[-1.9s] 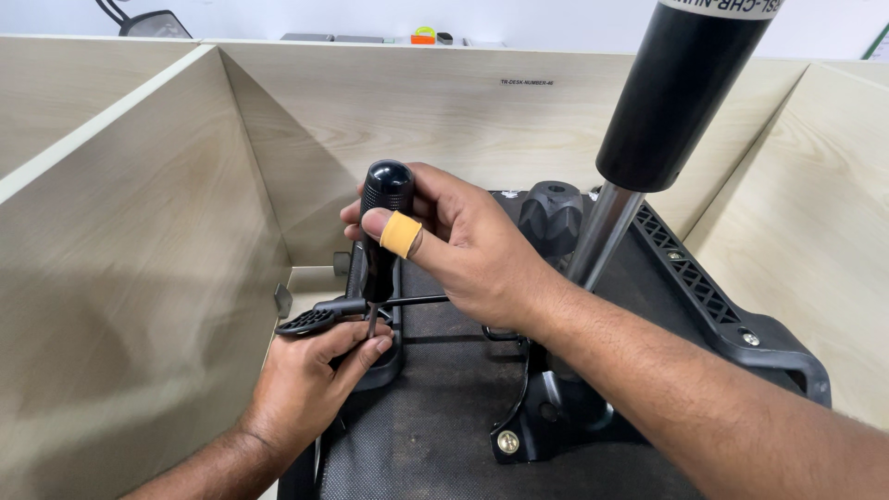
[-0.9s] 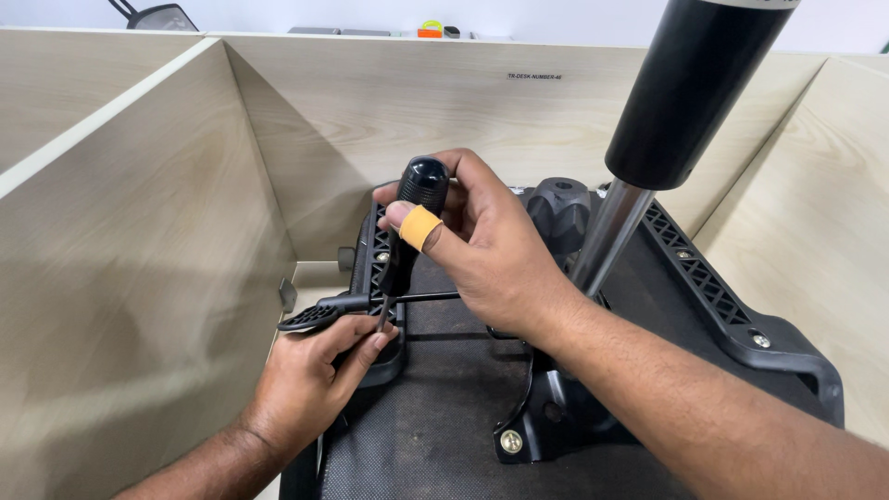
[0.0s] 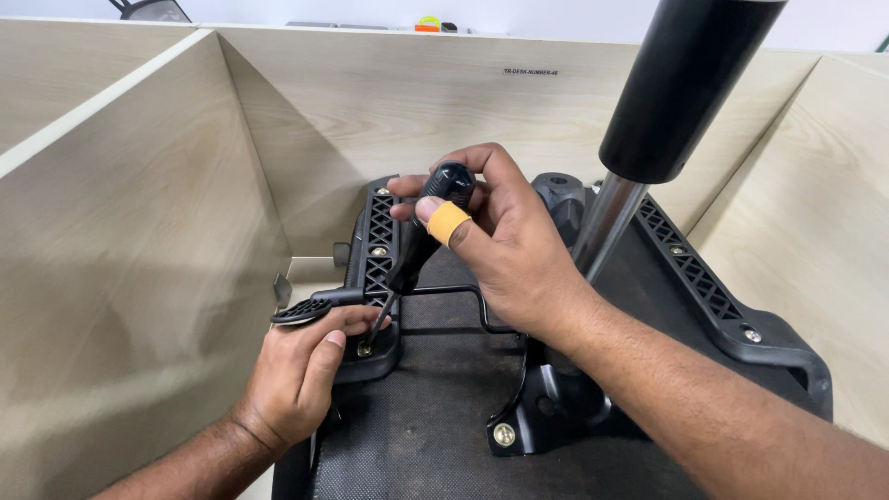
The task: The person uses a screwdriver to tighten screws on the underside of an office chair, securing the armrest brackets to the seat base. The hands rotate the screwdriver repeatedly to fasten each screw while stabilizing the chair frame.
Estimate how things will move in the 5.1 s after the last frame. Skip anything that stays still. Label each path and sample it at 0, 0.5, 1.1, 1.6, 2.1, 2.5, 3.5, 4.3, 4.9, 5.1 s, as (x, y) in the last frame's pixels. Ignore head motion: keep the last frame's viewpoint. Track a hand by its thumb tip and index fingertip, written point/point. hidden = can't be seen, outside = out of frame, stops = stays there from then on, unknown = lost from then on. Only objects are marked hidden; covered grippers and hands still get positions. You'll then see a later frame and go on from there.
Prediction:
black-handled screwdriver: (420, 246) (400, 245) (401, 243) (393, 246) (397, 243) (388, 244) (396, 252) (396, 248) (391, 262) (396, 257)
left hand: (340, 331)/(371, 309) (348, 328)/(372, 312) (380, 336)/(375, 322) (380, 341)/(375, 328) (380, 335)/(376, 322) (382, 336)/(375, 324) (385, 336)/(374, 326) stops
right hand: (424, 201)/(428, 174) (404, 220)/(403, 184) (387, 205)/(409, 189) (392, 202)/(396, 170) (385, 205)/(406, 193) (390, 214)/(390, 166) (387, 222)/(403, 178) (398, 211)/(395, 169) (386, 238)/(391, 200) (401, 229)/(392, 177)

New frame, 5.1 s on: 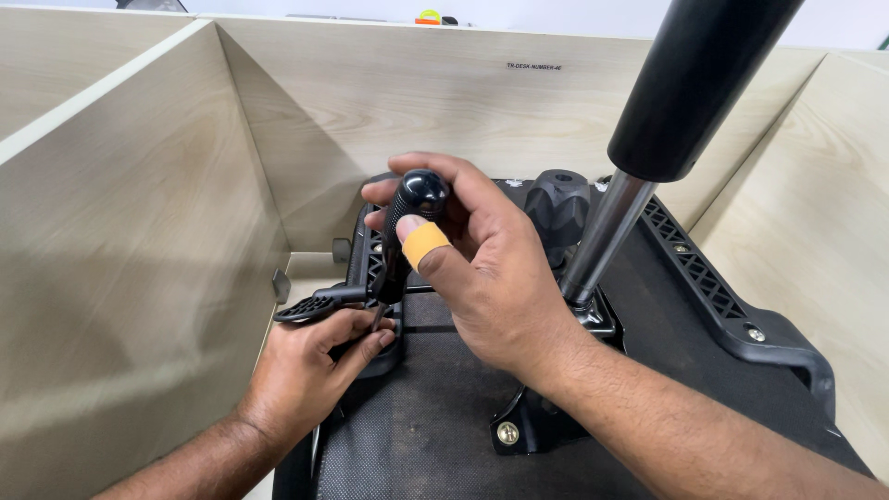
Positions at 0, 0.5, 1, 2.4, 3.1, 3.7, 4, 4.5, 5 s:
black-handled screwdriver: (399, 256) (384, 251) (384, 243) (408, 262) (410, 260) (413, 258) (410, 256) (414, 250) (415, 250)
left hand: (387, 341)/(375, 327) (387, 338)/(380, 325) (383, 333)/(377, 320) (389, 342)/(379, 327) (389, 342)/(376, 329) (390, 342)/(378, 327) (391, 341)/(376, 330) (389, 341)/(390, 316) (396, 346)/(413, 303)
right hand: (405, 227)/(395, 173) (370, 232)/(380, 173) (377, 220)/(391, 167) (394, 244)/(416, 189) (395, 235)/(421, 193) (419, 233)/(423, 167) (413, 236)/(434, 183) (417, 222)/(428, 174) (432, 220)/(417, 169)

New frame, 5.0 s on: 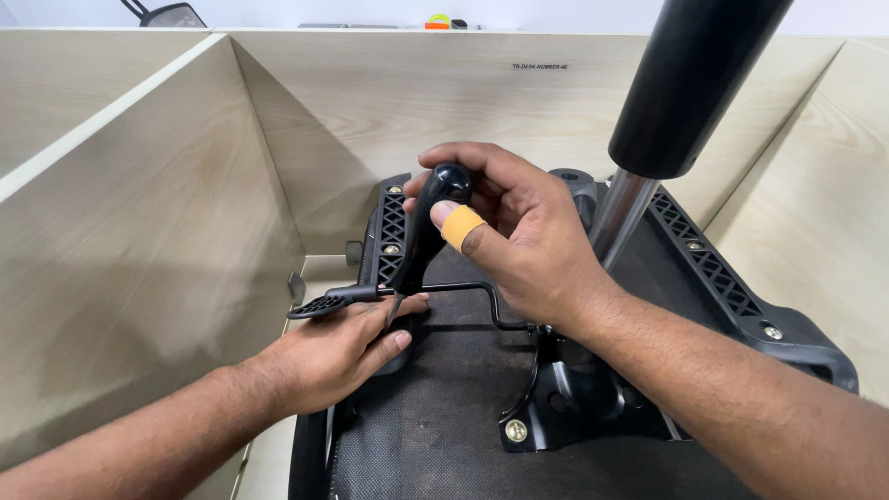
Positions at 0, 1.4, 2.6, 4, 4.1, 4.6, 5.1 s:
black-handled screwdriver: (422, 243) (432, 242) (439, 245) (456, 235) (453, 239) (442, 238) (437, 240)
right hand: (439, 213)/(424, 165) (436, 214)/(436, 147) (440, 217)/(440, 152) (471, 208)/(459, 132) (465, 210)/(458, 134) (455, 201)/(454, 152) (433, 204)/(444, 157)

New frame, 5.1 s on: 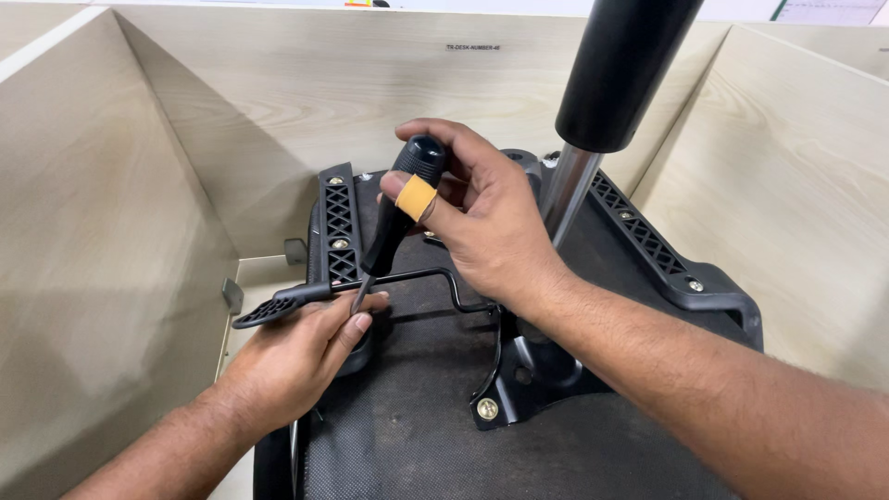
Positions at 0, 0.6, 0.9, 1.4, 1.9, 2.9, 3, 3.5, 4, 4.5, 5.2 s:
black-handled screwdriver: (393, 222) (401, 222) (402, 223) (403, 226) (401, 224) (398, 216) (393, 218) (368, 221) stops
left hand: (370, 321)/(379, 299) (352, 332)/(351, 301) (219, 242)/(231, 245) (396, 262)/(385, 247) (380, 268)/(392, 257) (391, 295)/(384, 278) (395, 289)/(389, 268) (391, 268)/(391, 246) (390, 292)/(392, 266) stops
right hand: (387, 185)/(396, 138) (409, 173)/(405, 129) (417, 174)/(409, 129) (419, 179)/(422, 144) (416, 185)/(414, 141) (419, 182)/(409, 130) (393, 189)/(399, 124) (373, 186)/(368, 115) (353, 179)/(367, 156) (371, 179)/(374, 155) (373, 160)/(375, 165)

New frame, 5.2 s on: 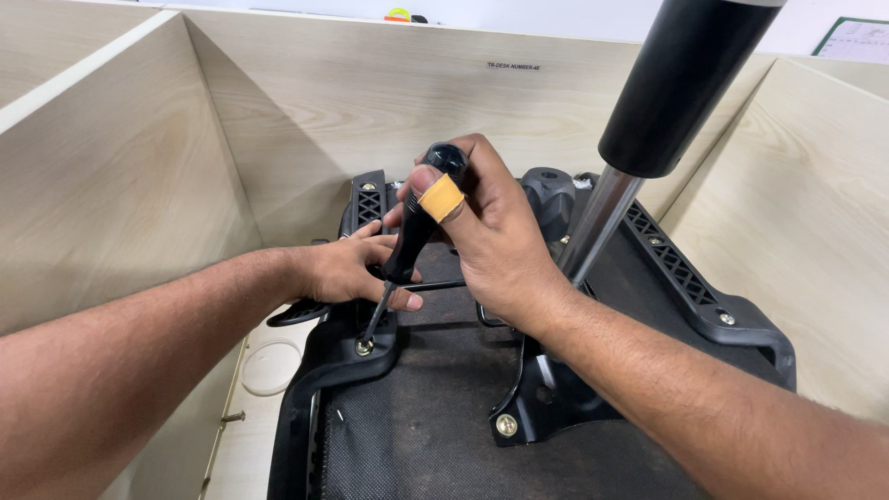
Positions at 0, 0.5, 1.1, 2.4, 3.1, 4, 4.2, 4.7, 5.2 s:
black-handled screwdriver: (414, 232) (414, 226) (412, 227) (390, 229) stops
right hand: (421, 174)/(417, 178) (432, 172)/(431, 128) (413, 200)/(427, 130) (392, 202)/(399, 115) (384, 215)/(403, 122) (382, 212)/(390, 126) (382, 208)/(386, 123) (381, 204)/(397, 120) (377, 209)/(388, 119)

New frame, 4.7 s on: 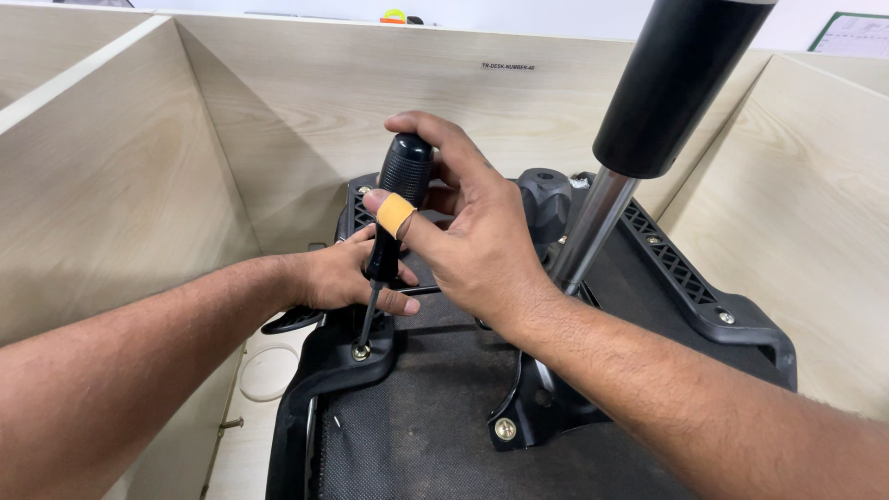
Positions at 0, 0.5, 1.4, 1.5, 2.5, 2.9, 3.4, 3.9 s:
right hand: (375, 206)/(391, 122) (372, 211)/(381, 120) (392, 197)/(394, 119) (393, 197)/(397, 122) (390, 200)/(394, 124) (389, 198)/(410, 114) (379, 208)/(380, 123) (387, 210)/(368, 118)

